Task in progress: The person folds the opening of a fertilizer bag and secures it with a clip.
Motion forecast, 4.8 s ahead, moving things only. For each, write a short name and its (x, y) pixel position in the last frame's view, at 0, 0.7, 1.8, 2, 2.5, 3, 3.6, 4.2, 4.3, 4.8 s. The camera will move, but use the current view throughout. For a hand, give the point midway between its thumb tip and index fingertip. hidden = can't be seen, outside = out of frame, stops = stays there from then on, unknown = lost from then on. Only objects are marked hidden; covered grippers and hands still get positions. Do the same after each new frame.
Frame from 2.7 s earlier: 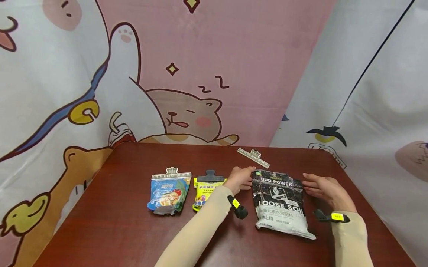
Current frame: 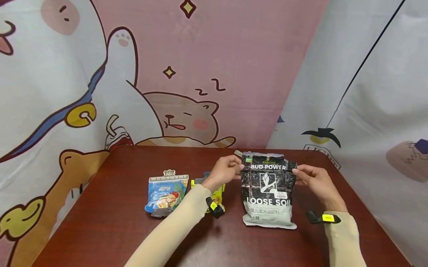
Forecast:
left hand: (248, 166) (249, 164) (248, 165) (248, 164) (251, 165) (251, 165) (251, 167) (252, 172) (252, 172) (268, 172)
right hand: (299, 171) (303, 168) (302, 170) (301, 165) (300, 165) (297, 166) (296, 168) (296, 172) (295, 171) (282, 172)

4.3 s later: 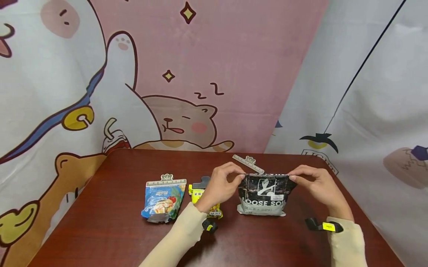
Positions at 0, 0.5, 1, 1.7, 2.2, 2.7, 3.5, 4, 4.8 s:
left hand: (250, 176) (266, 176) (273, 179) (271, 180) (270, 178) (268, 179) (265, 179) (262, 178) (260, 179)
right hand: (294, 176) (281, 176) (275, 180) (276, 181) (278, 179) (279, 179) (282, 179) (284, 179) (287, 178)

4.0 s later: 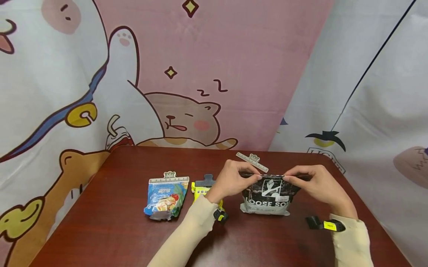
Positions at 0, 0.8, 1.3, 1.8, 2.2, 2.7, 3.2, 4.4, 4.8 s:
left hand: (266, 178) (264, 178) (261, 178) (261, 178) (258, 177) (255, 177) stops
right hand: (289, 179) (292, 178) (292, 178) (294, 178) (297, 178) (300, 178) (301, 178) (304, 178) (305, 178)

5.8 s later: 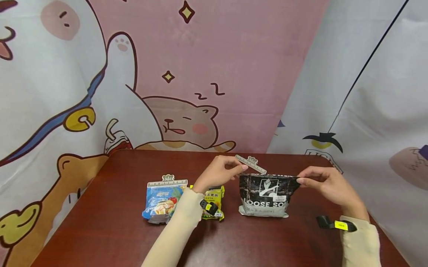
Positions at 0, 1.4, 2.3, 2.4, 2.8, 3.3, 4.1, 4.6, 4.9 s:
left hand: (251, 171) (252, 154) (260, 161) (260, 162) (258, 163) (255, 164) stops

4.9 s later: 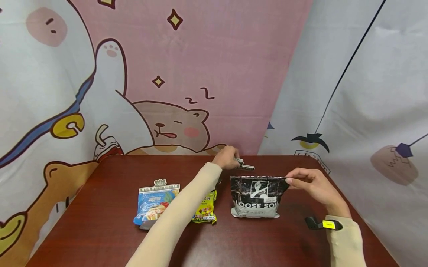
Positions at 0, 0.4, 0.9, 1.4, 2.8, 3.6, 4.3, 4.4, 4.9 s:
white crown-shaped bag clip: (239, 165) (237, 164) (234, 161) (235, 159) (254, 163) (263, 172) (264, 175) stops
left hand: (244, 163) (241, 163) (238, 159) (239, 156) (255, 160) (264, 168) (265, 171) (266, 172) (270, 174)

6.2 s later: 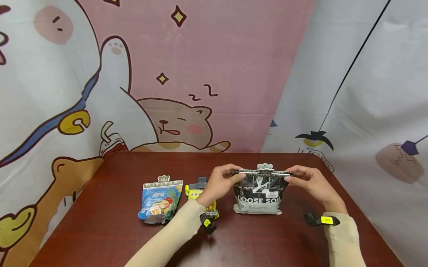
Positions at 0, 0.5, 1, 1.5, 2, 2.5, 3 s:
black and white fertilizer bag: (259, 194) (259, 191) (258, 192) (256, 197) (255, 199) stops
white crown-shaped bag clip: (264, 171) (263, 168) (260, 166) (256, 168) (254, 174) (252, 178) (251, 178)
left hand: (251, 174) (249, 171) (246, 168) (244, 172) (242, 178) stops
right hand: (290, 177) (287, 173) (285, 169) (280, 173) (277, 179) (274, 183) (274, 183)

